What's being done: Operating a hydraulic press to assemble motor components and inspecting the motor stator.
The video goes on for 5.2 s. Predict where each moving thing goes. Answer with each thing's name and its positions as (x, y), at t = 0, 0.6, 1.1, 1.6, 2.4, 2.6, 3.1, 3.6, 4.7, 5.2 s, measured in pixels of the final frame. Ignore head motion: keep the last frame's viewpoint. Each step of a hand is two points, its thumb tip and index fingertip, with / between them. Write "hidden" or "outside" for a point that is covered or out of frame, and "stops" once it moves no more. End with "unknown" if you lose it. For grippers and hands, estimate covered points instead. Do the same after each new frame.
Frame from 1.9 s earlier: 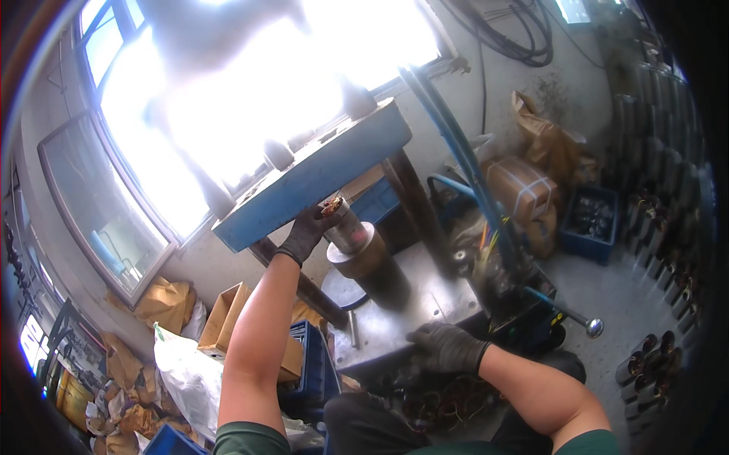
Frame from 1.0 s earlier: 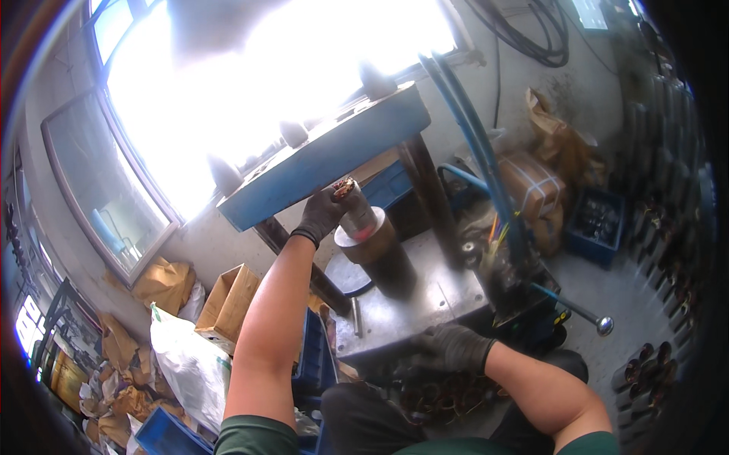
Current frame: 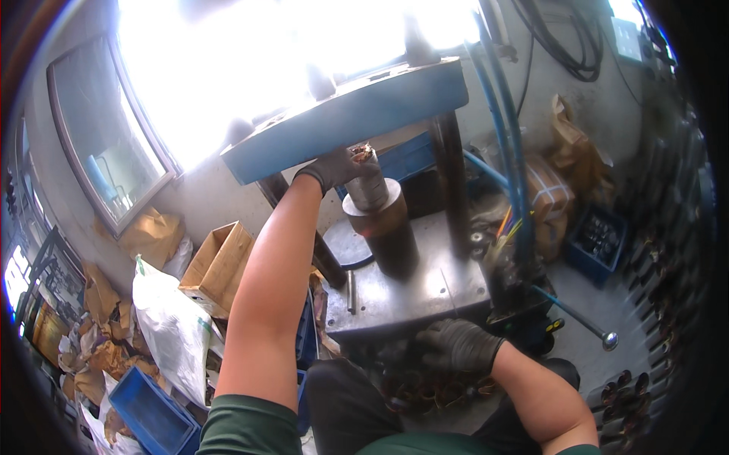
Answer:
shiny steel motor sleeve: hidden hidden (330, 414) (337, 401) (319, 386) (314, 382) (302, 288) (296, 171) (345, 134) (344, 133)
blue press lever with chrome knob: (574, 315) (574, 315) (574, 315) (574, 315) (563, 259) (562, 261) (553, 268) (553, 267) (570, 270) (565, 275)
left hand: (378, 167)/(355, 154) (340, 248)/(326, 226) (327, 415)/(321, 413) (349, 399)/(338, 391) (344, 398)/(339, 396) (313, 390)/(312, 387) (288, 290)/(301, 275) (288, 166)/(298, 162) (358, 127)/(334, 117) (357, 136)/(331, 126)
right hand: (426, 360)/(424, 343) (445, 358)/(439, 341) (529, 339)/(520, 329) unknown

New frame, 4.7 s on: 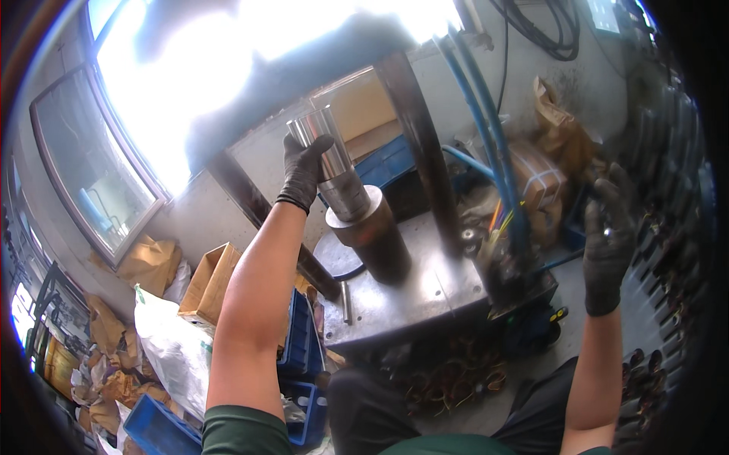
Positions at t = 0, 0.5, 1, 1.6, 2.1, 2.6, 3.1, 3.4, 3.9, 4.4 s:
shiny steel motor sleeve: (320, 146) (320, 145) (328, 144) (331, 140) (333, 141) (332, 145) (331, 149) (331, 147) (336, 149) (336, 157)
blue press lever with chrome knob: (566, 260) (564, 264) (563, 294) (579, 314) (579, 310) (579, 310) (575, 275) (566, 256) (574, 311) (574, 313)
left hand: (331, 137)/(307, 129) (332, 147)/(305, 139) (354, 179)/(334, 174) (362, 179)/(336, 174) (363, 180)/(335, 171) (362, 179)/(334, 171) (359, 178)/(337, 170) (366, 181)/(327, 161) (367, 182)/(330, 166) (362, 183)/(334, 171)
right hand: (598, 205)/(599, 177) (592, 221)/(590, 206) (567, 344)/(577, 307) (569, 389)/(578, 380) (572, 381)/(580, 376) (574, 378)/(583, 375) (591, 269)/(587, 261) (557, 211)/(561, 181) (573, 382)/(576, 376) (568, 379)/(584, 373)

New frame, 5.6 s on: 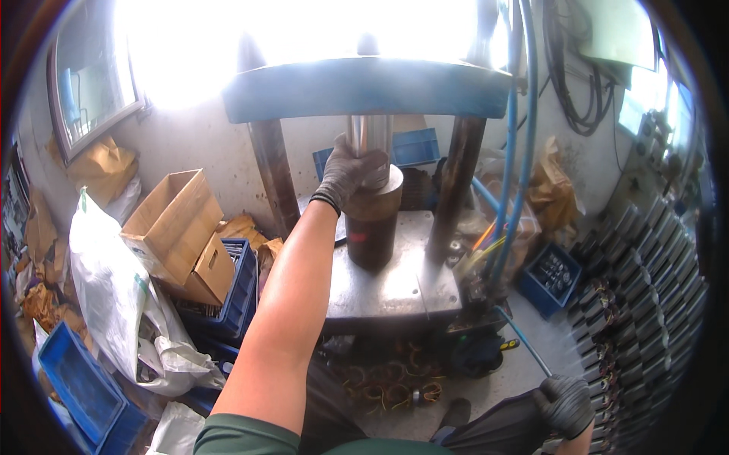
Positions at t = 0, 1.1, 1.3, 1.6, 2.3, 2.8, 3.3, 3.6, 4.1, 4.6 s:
shiny steel motor sleeve: (370, 138) (373, 145) (372, 146) (372, 148) (372, 148) (374, 148) (373, 148) (373, 145) (378, 195) (372, 276)
blue press lever with chrome knob: (527, 346) (528, 346) (528, 345) (528, 343) (525, 340) (525, 340) (536, 309) (542, 279) (540, 303) (509, 336)
left hand: (385, 156)/(360, 140) (384, 161)/(361, 150) (385, 161)/(361, 150) (385, 165)/(360, 150) (386, 162)/(360, 152) (386, 163)/(361, 152) (388, 158)/(350, 136) (386, 158)/(351, 138) (394, 219)/(368, 184) (380, 276)/(375, 268)
right hand: (536, 397)/(547, 394) (540, 400)/(539, 388) (540, 399)/(539, 387) (542, 399)/(540, 388) (548, 390)/(544, 378) (548, 390)/(541, 383) (576, 282)/(578, 282) (562, 209)/(574, 228) (578, 259)/(582, 255) (417, 331)/(425, 297)

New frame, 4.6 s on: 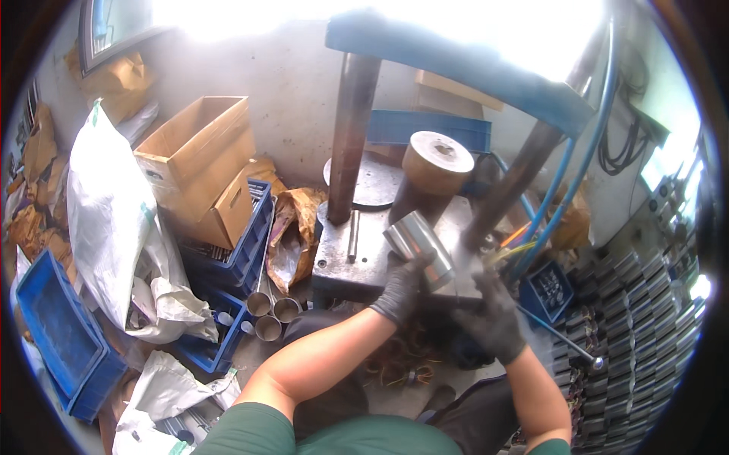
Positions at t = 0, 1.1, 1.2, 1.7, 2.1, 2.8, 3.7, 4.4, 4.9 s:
dull gray tubular mandrel: hidden (426, 279) (428, 282) (440, 288) (515, 209) (455, 139) (446, 136) stops
shiny steel motor sleeve: (418, 249) (410, 257) (411, 258) (403, 256) (403, 255) (412, 255) (496, 366) (496, 445) (506, 440)
left hand: (431, 252)/(419, 242) (401, 231)/(385, 216) (399, 227)/(383, 216) (391, 217)/(380, 214) (389, 216)/(379, 214) (397, 214)/(394, 209) (434, 288)/(449, 278) (403, 256)/(409, 247) (403, 256)/(408, 248)
right hand: (460, 313)/(474, 281) (411, 289)/(434, 253) (412, 291)/(436, 255) (433, 307)/(456, 270) (497, 234)/(511, 213) (455, 168)/(475, 152) (499, 373)/(497, 369) (503, 431)/(499, 433) (521, 434)/(518, 434)

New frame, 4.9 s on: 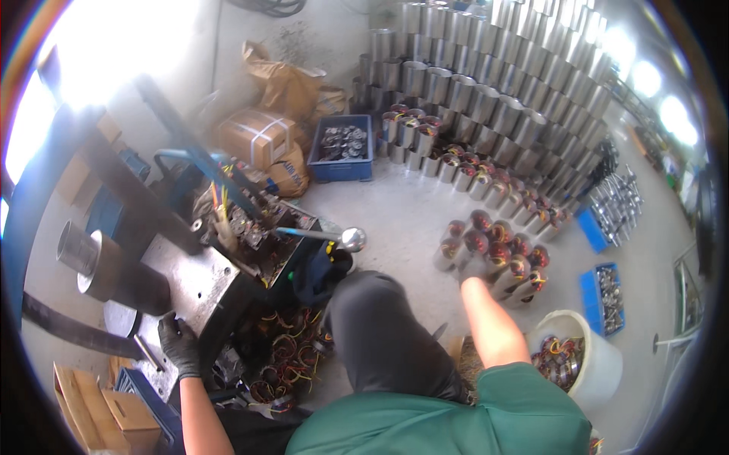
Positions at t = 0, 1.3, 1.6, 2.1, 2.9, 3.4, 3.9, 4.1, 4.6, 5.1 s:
copper-wound motor stator with leads: hidden hidden hidden hidden (261, 327) (169, 318) (138, 334) (144, 337) stops
copper-wound motor stator with leads: hidden hidden hidden hidden (287, 334) (227, 327) (193, 301) (200, 307) (187, 322) (197, 339)
left hand: (178, 322)/(173, 313) (188, 317)/(181, 313) (188, 317)/(181, 313) (190, 317)/(183, 313) (219, 321)/(208, 304) (196, 329)/(181, 316) (167, 327)/(143, 321) (218, 332)/(176, 298) (226, 341)/(162, 303) (215, 350)/(149, 329)
right hand: (473, 248)/(473, 249) (306, 335)/(298, 303) (314, 337)/(307, 317) (312, 324)/(301, 308) (290, 345)/(273, 335) (234, 338)/(209, 289) (198, 289)/(191, 268) (200, 295)/(197, 276) (184, 320)/(178, 300) (216, 330)/(184, 296)

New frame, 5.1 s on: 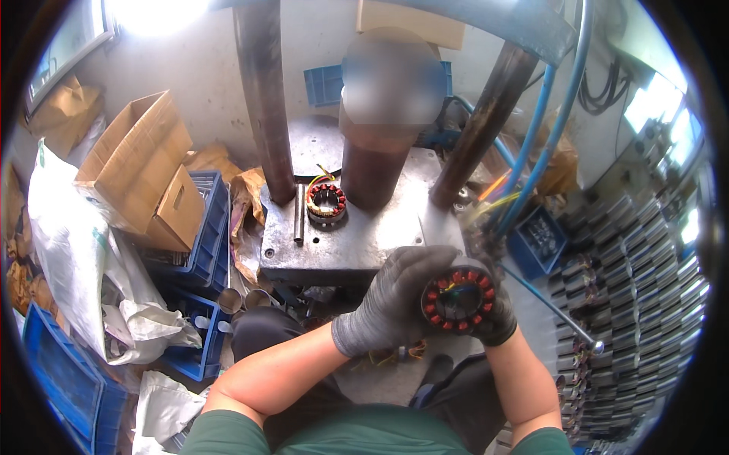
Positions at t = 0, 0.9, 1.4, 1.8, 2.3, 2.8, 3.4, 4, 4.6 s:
copper-wound motor stator with leads: (458, 299) (436, 273) (396, 234) (380, 228) (385, 224) (413, 252) (413, 258) (410, 266) (412, 254)
thin metal pick: (421, 229) (421, 229) hidden hidden hidden (480, 272) (467, 287) (465, 307) (469, 288)
left hand: (449, 318)/(450, 252) (437, 303)/(433, 235) (393, 225)/(396, 208) (337, 205)/(395, 217) (365, 209)/(394, 213) (432, 284)/(411, 227) (437, 282)/(413, 231) (433, 281)/(412, 247) (440, 274)/(410, 229)
right hand: (487, 313)/(471, 254) (467, 269)/(449, 236) (440, 268)/(433, 243) (429, 272)/(424, 257) (441, 243)/(442, 243) (477, 267)/(460, 255) (445, 281)/(438, 272) (431, 277)/(429, 274) (446, 273)/(442, 264)

